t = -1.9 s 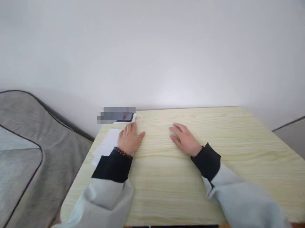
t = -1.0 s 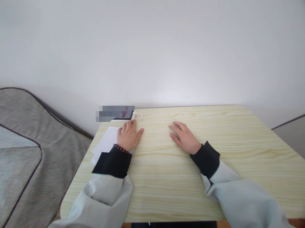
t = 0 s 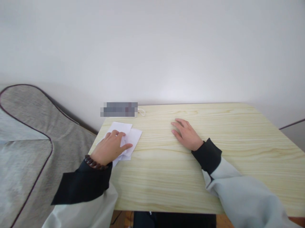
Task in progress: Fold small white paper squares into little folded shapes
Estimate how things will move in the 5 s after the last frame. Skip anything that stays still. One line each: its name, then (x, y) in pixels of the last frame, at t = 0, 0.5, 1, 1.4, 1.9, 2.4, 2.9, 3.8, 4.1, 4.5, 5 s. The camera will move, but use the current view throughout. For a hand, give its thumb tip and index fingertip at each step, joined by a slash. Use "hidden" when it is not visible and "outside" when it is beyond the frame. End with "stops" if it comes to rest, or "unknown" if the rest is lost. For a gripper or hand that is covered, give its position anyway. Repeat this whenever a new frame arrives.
small white paper square: hidden (118, 147) (130, 135) (160, 128) (167, 123) (169, 129) (169, 132) (167, 131) (167, 133) (166, 133) (166, 136)
left hand: (130, 144)/(125, 137) (120, 148)/(121, 143) (120, 130)/(118, 132) (151, 121)/(150, 124) (162, 123)/(155, 116) (165, 127)/(162, 125) (164, 127)/(163, 127) (166, 128)/(163, 127) (166, 128)/(163, 127) (165, 128)/(164, 128) (168, 129)/(166, 130)
right hand: (173, 131)/(171, 124) (174, 131)/(172, 124) (174, 131)/(171, 124) (176, 127)/(172, 122) (176, 125)/(179, 127) (174, 129)/(174, 129) (177, 128)/(172, 126) (173, 129)/(171, 127) (173, 130)/(171, 128) (172, 130)/(170, 129) (168, 129)/(166, 131)

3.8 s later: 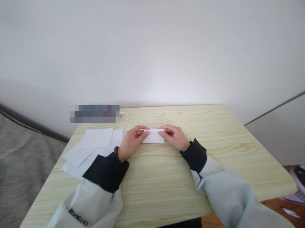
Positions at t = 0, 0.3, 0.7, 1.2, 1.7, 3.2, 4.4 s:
small white paper square: (153, 136) (153, 138) (153, 138) (152, 141) (151, 139) (154, 144) (156, 136)
left hand: (151, 133)/(149, 131) (151, 133)/(149, 132) (151, 133)/(150, 132) (154, 134)/(151, 135) (150, 132)/(149, 134) (153, 136)/(154, 138) (155, 130)/(153, 132)
right hand: (159, 133)/(157, 131) (159, 134)/(157, 132) (158, 135)/(156, 133) (153, 134)/(152, 136) (160, 134)/(157, 136) (155, 137)/(154, 140) (160, 129)/(160, 134)

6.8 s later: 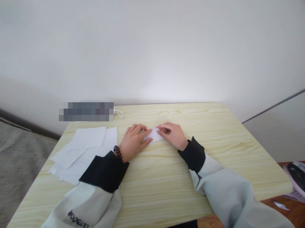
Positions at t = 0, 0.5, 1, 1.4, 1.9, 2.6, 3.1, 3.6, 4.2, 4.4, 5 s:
right hand: (159, 131)/(156, 129) (160, 134)/(153, 134) (158, 135)/(154, 135) (159, 136)/(153, 136) (159, 136)/(152, 136) (161, 136)/(153, 133) (163, 137)/(157, 136) (162, 136)/(158, 135) (164, 135)/(159, 136) (165, 134)/(161, 136) (165, 134)/(160, 133)

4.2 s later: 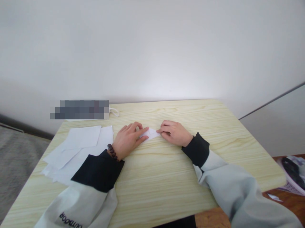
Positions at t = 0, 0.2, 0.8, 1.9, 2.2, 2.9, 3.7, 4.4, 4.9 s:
small white paper square: (152, 134) (152, 134) (151, 132) (153, 128) (152, 127) (150, 128) stops
left hand: (147, 137)/(148, 129) (147, 137)/(148, 129) (147, 136)/(148, 129) (147, 135)/(150, 132) (148, 136)/(151, 132) (148, 135)/(150, 134) stops
right hand: (161, 132)/(157, 134) (163, 131)/(159, 134) (162, 131)/(157, 131) (156, 140)/(155, 132) (156, 135)/(156, 135) (155, 137)/(153, 137) (155, 131)/(154, 132) stops

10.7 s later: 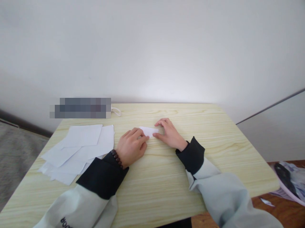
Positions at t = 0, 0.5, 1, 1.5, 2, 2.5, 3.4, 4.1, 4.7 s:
left hand: (144, 140)/(149, 140) (145, 136)/(145, 128) (146, 135)/(145, 130) (147, 134)/(147, 127) (146, 133)/(148, 129) (143, 136)/(148, 133) (146, 133)/(148, 125) (146, 133)/(147, 126) (142, 132)/(144, 128)
right hand: (154, 134)/(155, 126) (154, 133)/(151, 128) (152, 133)/(150, 129) (154, 132)/(151, 128) (154, 131)/(151, 131) (155, 136)/(151, 135) (154, 130)/(148, 126) (155, 132)/(150, 127) (154, 131)/(151, 128)

